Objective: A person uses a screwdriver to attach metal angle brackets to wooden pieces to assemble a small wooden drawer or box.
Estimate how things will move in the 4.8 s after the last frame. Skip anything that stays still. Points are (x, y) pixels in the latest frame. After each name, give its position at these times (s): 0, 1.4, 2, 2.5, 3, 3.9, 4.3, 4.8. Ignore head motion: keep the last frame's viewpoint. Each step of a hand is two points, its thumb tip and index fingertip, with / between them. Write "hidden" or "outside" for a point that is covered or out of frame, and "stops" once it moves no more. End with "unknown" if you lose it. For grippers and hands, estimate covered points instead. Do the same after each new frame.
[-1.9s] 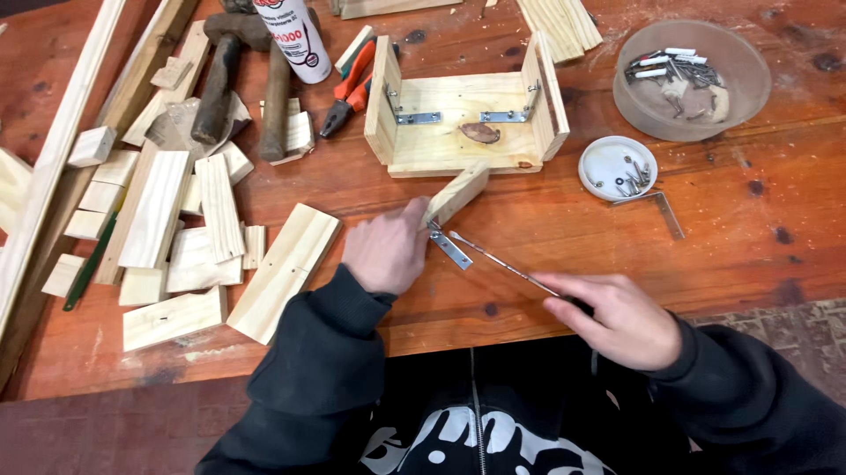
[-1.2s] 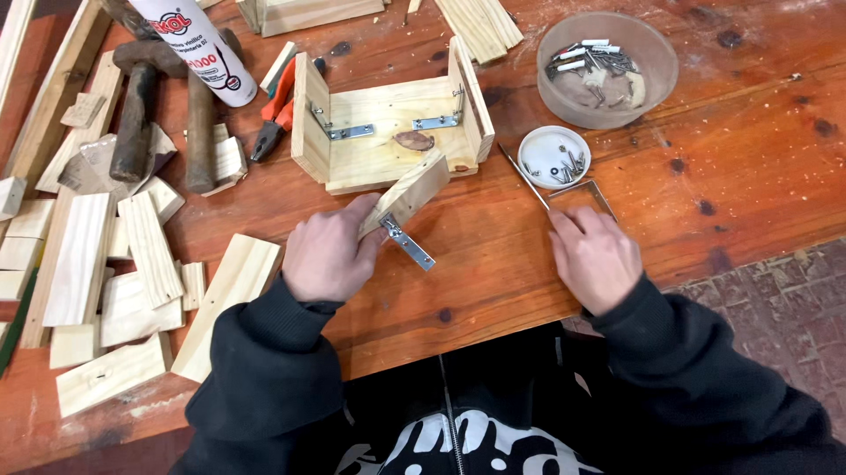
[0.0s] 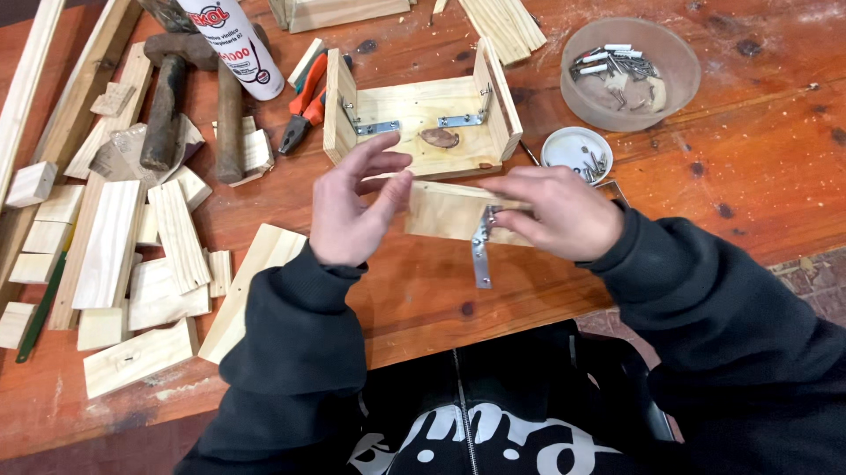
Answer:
wooden panel with one metal angle bracket: (465, 214) (497, 219) (442, 180) (403, 124) (405, 144) (410, 155) stops
partly assembled wooden box with brackets: (422, 123) (423, 169) (435, 225) (441, 206) (436, 198) stops
left hand: (420, 187)/(405, 138) (450, 273)/(432, 222) (465, 309)/(449, 259) (465, 263)/(441, 235) (453, 232)/(434, 223) (467, 244)/(435, 211) stops
right hand: (497, 218)/(483, 190) (538, 213)/(518, 192) (482, 179)/(471, 150) (435, 125)/(426, 94) (424, 136)/(414, 119) (424, 145)/(419, 130) stops

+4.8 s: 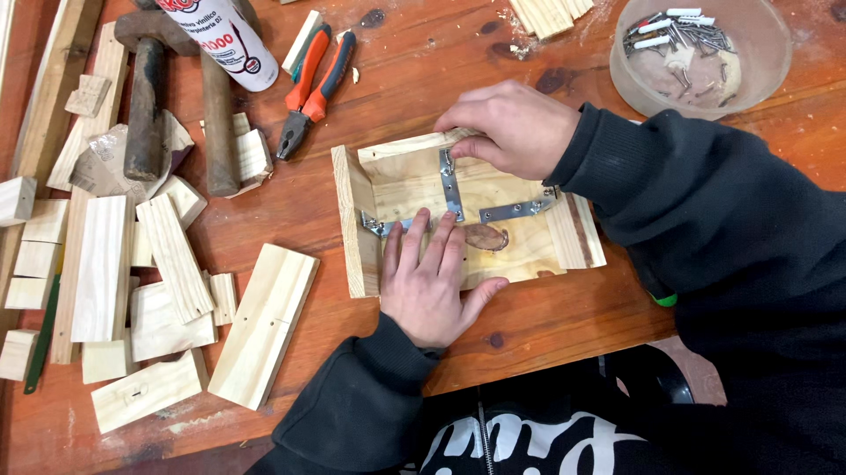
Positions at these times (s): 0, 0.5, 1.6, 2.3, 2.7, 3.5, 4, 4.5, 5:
small metal screw: hidden hidden hidden hidden hidden hidden hidden (622, 162) (528, 167)
left hand: (507, 278)/(459, 228) (507, 280)/(460, 232) (504, 277)/(461, 232) (549, 276)/(533, 234) (654, 254)/(640, 205) (684, 246)/(680, 200) (623, 247)/(619, 209) (576, 244)/(572, 203) (505, 246)/(466, 209)
right hand: (450, 152)/(439, 130) (452, 151)/(437, 132) (473, 134)/(456, 96) (646, 147)/(639, 122) (652, 169)/(653, 158) (645, 170)/(644, 160) (618, 152)/(620, 148) (615, 169)/(627, 160) (534, 158)/(532, 159)

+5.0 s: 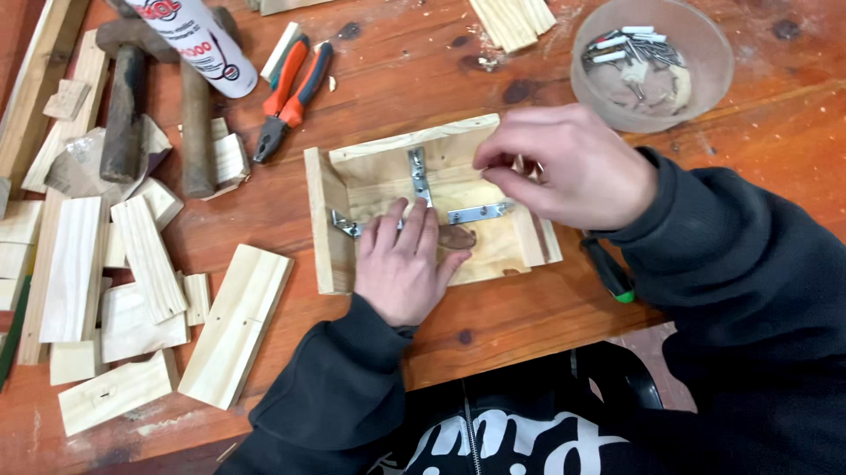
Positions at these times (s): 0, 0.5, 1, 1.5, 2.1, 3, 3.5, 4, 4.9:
small metal screw: (481, 172) (441, 187) (412, 199) (414, 195) (415, 198) (413, 192) (415, 192) (413, 190) (432, 194)
left hand: (467, 248)/(431, 213) (468, 258)/(425, 219) (471, 263)/(423, 215) (471, 263)/(421, 208) (472, 264)/(422, 209) (475, 264)/(421, 211) (473, 264)/(423, 212) (473, 264)/(423, 210) (571, 334)/(579, 308)
right hand: (487, 164)/(484, 164) (400, 173)/(427, 182) (409, 178)/(423, 189) (406, 184)/(417, 184) (409, 177)/(371, 148) (404, 182)/(362, 144) (413, 185)/(417, 175) (418, 185)/(410, 175) (593, 272)/(597, 258)

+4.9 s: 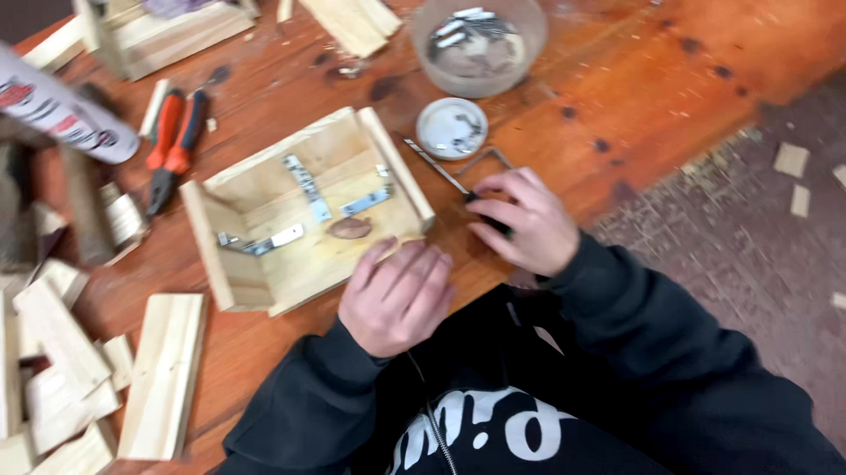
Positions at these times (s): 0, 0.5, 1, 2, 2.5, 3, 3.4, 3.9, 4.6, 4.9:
screwdriver with black and green handle: (465, 193) (537, 218) (567, 280) (176, 104) (169, 124) (184, 130) (202, 132) (205, 132) (208, 118) (197, 131)
small metal screw: (313, 198) (313, 198) (313, 198) (303, 194) (296, 193) (299, 196) (297, 196) (289, 197) stops
left hand: (453, 280)/(448, 253) (487, 274)/(492, 251) (443, 280)/(421, 236) (284, 187)/(289, 193) (275, 180)/(290, 179) (278, 182)/(289, 187) (287, 179)/(293, 177) (264, 168)/(271, 154) (240, 135)/(255, 118) (230, 155)/(236, 150)
right hand: (466, 223)/(466, 210) (546, 233)/(537, 226) (595, 281)/(600, 277) (196, 74)/outside (197, 107)/(119, 44) (208, 107)/(133, 54) (199, 144)/(191, 64) (187, 145)/(201, 78) (200, 105)/(166, 67) (166, 145)/(148, 83)

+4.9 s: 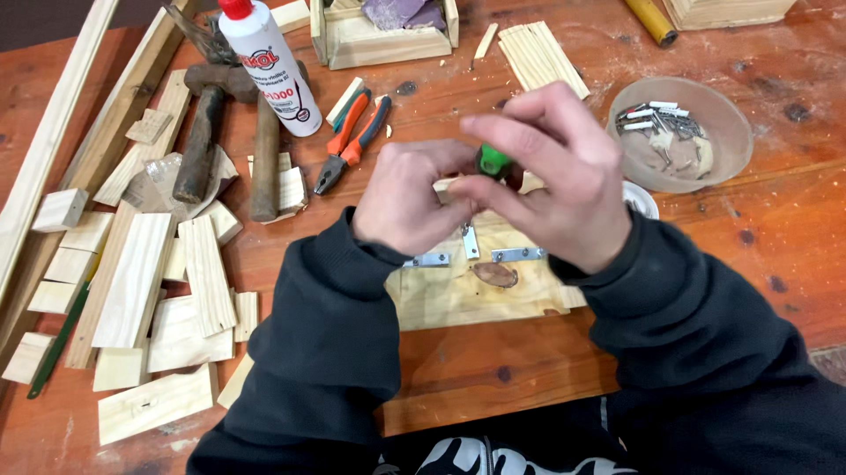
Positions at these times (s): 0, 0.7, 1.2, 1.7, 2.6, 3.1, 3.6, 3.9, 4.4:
screwdriver with black and green handle: (486, 172) (491, 172) (505, 171) (502, 166) (503, 169) (501, 178) (503, 177) (495, 184) (489, 169)
left hand: (469, 189)/(476, 187) (499, 188)/(499, 158) (508, 192)/(506, 164) (504, 190)/(499, 163) (500, 181)/(508, 151) (506, 199)/(506, 178) (511, 197)/(507, 173) (513, 196)/(505, 188) (493, 183)/(489, 165)
right hand: (457, 175)/(476, 122) (500, 165)/(507, 104) (488, 156)/(545, 123) (472, 165)/(533, 125) (510, 154)/(547, 109) (488, 180)/(515, 114) (474, 155)/(511, 132) (504, 172)/(495, 145) (484, 150)/(505, 107)

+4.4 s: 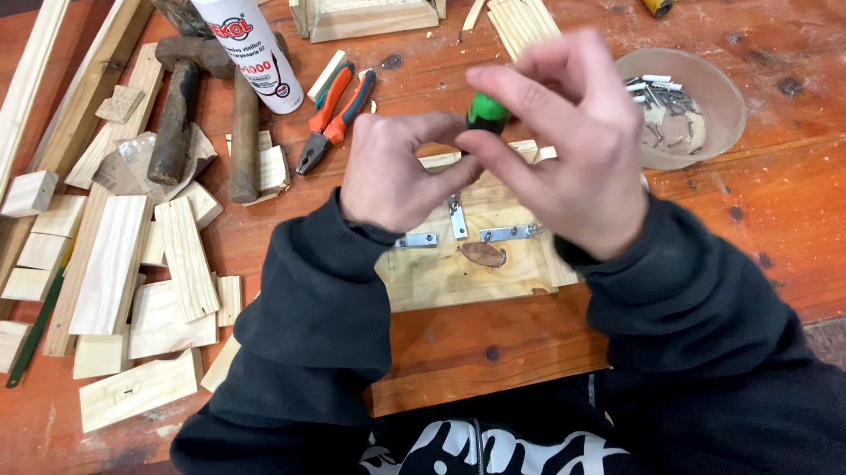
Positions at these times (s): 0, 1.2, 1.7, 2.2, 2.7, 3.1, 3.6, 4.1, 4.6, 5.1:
screwdriver with black and green handle: (476, 135) (481, 133) (481, 134) (492, 137) (480, 148) (490, 135) (484, 152) (497, 131) (487, 143) (484, 143)
left hand: (480, 151)/(476, 131) (499, 155)/(486, 120) (485, 148)/(474, 131) (500, 160)/(486, 146) (492, 169)/(499, 155) (499, 160)/(483, 133) (505, 171)/(497, 159) (498, 163)/(482, 145) (491, 161)/(488, 145) (491, 172)/(483, 163)
right hand: (469, 112)/(491, 63) (481, 101)/(495, 55) (475, 116)/(498, 57) (455, 124)/(496, 87) (481, 136)/(491, 97) (479, 109)/(497, 74) (499, 148)/(490, 107) (478, 116)/(508, 84) (511, 108)/(497, 67) (465, 136)/(499, 95)

